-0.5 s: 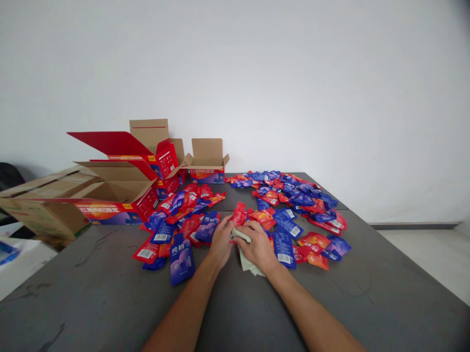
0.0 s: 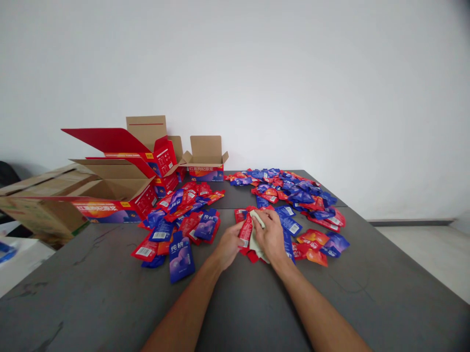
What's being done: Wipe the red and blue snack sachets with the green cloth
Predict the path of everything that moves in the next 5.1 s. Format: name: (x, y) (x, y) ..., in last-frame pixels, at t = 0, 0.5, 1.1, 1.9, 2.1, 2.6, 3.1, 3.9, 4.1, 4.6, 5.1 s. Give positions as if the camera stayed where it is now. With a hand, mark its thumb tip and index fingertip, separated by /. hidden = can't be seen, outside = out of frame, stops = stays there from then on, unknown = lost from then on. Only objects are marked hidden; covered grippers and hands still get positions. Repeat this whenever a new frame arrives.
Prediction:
pale green cloth: (256, 238) (245, 255) (246, 253) (241, 254) (244, 253) (247, 249) (254, 259) (253, 258) (251, 258) (249, 248) (251, 244)
red snack sachet: (245, 231) (238, 217) (237, 217) (240, 218) (239, 220) (239, 223) (217, 214) (222, 221) stops
red snack sachet: hidden hidden hidden hidden hidden hidden (242, 217) (240, 219) (239, 219) (228, 218) (243, 227)
left hand: (250, 244)/(257, 221) (238, 241)/(240, 208) (238, 240)/(242, 210) (232, 216)/(237, 209) (235, 219)/(239, 211) (237, 222)/(240, 213) (221, 223)/(227, 213) (237, 232)/(244, 233) (237, 232)/(243, 234) (224, 214)/(225, 217) (249, 230)/(253, 216)
right hand: (256, 219)/(252, 212) (239, 235)/(230, 232) (240, 231)/(234, 225) (236, 234)/(229, 226) (239, 231)/(233, 225) (245, 228)/(238, 222) (248, 234)/(244, 236) (248, 234)/(243, 235) (246, 234)/(242, 236) (245, 226)/(240, 221) (251, 222)/(246, 215)

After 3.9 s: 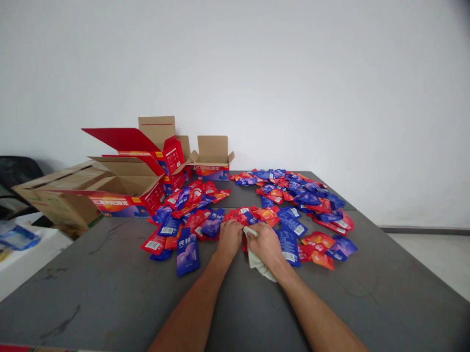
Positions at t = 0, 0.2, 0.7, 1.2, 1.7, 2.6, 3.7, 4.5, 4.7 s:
pale green cloth: (256, 257) (255, 257) (252, 247) (255, 243) (251, 251) (247, 249) (268, 247) (263, 250) (263, 251)
red snack sachet: (245, 218) (243, 218) (233, 216) (247, 225) (243, 219) (239, 216) (229, 219) (224, 224) (224, 224)
left hand: (241, 231)/(248, 232) (242, 231)/(247, 233) (229, 213)/(230, 215) (253, 229)/(258, 216) (247, 224)/(249, 210) (233, 212)/(240, 213) (230, 222)/(234, 212) (245, 230)/(245, 230) (249, 235)/(247, 235)
right hand: (252, 233)/(247, 234) (250, 233)/(246, 234) (249, 225)/(244, 220) (255, 221)/(251, 214) (248, 230)/(241, 223) (243, 230)/(238, 223) (264, 225)/(259, 223) (260, 228)/(256, 228) (259, 228)/(255, 228)

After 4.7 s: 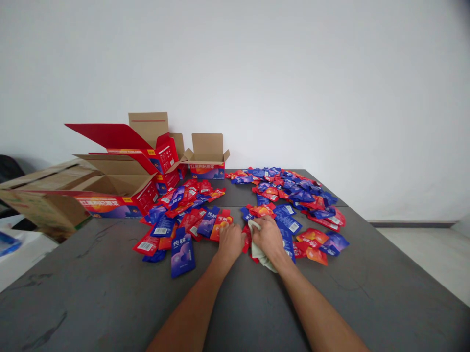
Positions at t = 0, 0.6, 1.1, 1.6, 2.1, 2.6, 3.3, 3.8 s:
pale green cloth: (258, 248) (247, 251) (256, 233) (246, 246) (244, 244) (257, 233) (260, 246) (259, 247)
red snack sachet: (245, 239) (240, 213) (245, 227) (239, 213) (241, 212) (244, 225) (224, 215) (215, 223)
left hand: (245, 233)/(243, 234) (239, 223)/(235, 208) (243, 236)/(250, 216) (237, 228)/(233, 204) (238, 215)/(240, 211) (245, 222)/(247, 211) (229, 222)/(231, 209) (244, 234)/(253, 235)
right hand: (255, 226)/(251, 226) (242, 230)/(235, 225) (259, 218)/(254, 209) (245, 224)/(240, 217) (241, 225)/(236, 217) (259, 218)/(254, 208) (258, 224)/(253, 219) (257, 225)/(254, 219)

